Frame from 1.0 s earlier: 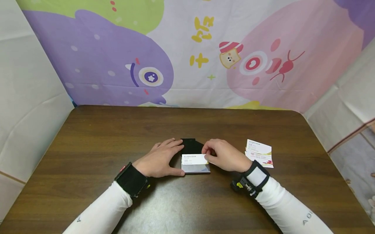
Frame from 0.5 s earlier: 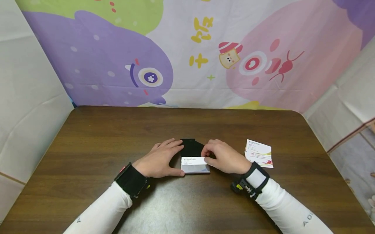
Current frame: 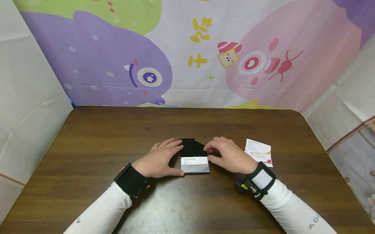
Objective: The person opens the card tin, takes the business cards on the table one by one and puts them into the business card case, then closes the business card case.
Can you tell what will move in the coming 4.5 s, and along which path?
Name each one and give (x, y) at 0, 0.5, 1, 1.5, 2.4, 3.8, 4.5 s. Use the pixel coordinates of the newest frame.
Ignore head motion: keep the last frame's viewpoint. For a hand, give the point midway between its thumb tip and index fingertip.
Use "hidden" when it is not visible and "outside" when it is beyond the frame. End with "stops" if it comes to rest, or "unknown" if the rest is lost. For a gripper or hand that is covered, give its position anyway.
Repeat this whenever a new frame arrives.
white business card with yellow swoosh: (258, 147) (258, 147) (258, 147) (258, 147) (260, 147) (246, 138) (226, 135)
right hand: (204, 152) (221, 146) (244, 143) (257, 145) (260, 148) (252, 133) (234, 129)

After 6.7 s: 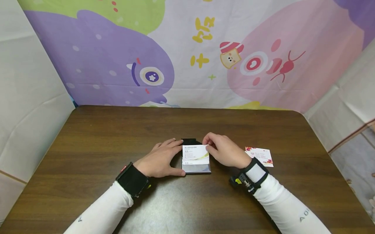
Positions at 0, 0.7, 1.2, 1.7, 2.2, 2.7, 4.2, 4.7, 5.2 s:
white business card with yellow swoosh: (196, 153) (195, 158) stops
red floral business card: (259, 156) (259, 156) (259, 156) (259, 156) (259, 156) (259, 156) (261, 155) (255, 147) (241, 141)
right hand: (202, 144) (202, 152) (201, 156) (202, 154) (221, 149) (249, 148) (264, 147) (258, 140) (246, 135)

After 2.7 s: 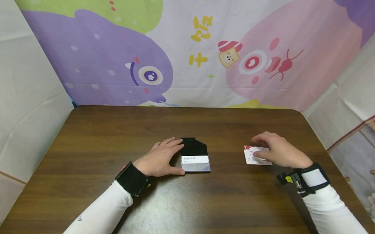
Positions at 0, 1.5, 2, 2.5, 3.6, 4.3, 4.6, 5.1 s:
red floral business card: (256, 154) (259, 153) (253, 145) (239, 139) (209, 140) (198, 146) (196, 147) (195, 151)
right hand: (248, 147) (263, 146) (257, 139) (245, 134) (217, 133) (206, 138) (203, 139) (202, 142)

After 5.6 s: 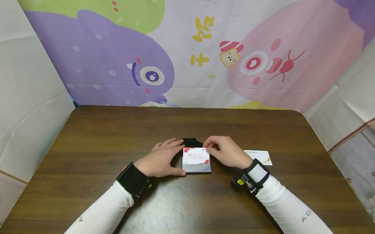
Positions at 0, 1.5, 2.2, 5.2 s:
right hand: (202, 147) (202, 155) (208, 151) (259, 148)

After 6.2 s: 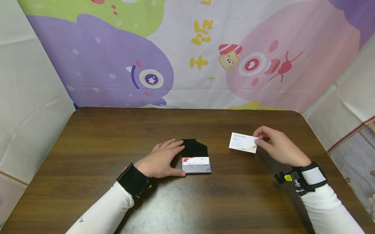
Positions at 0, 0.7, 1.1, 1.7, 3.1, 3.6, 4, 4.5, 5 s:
white business card with yellow swoosh: (243, 143) (229, 139) (220, 139) (209, 141) (197, 152) (196, 154) (197, 157) (196, 160) (196, 162)
right hand: (249, 138) (236, 135) (227, 134) (216, 136) (204, 145) (203, 146) (204, 150) (203, 153) (202, 156)

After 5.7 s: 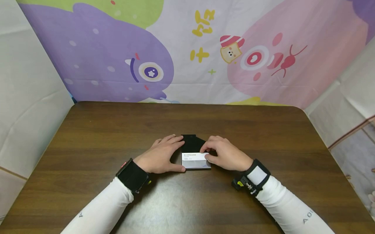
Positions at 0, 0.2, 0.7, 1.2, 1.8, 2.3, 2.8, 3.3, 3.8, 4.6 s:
right hand: (201, 153) (200, 153) (205, 152) (207, 158) (206, 161) (206, 161) (206, 162) (205, 164) (206, 164) (210, 155)

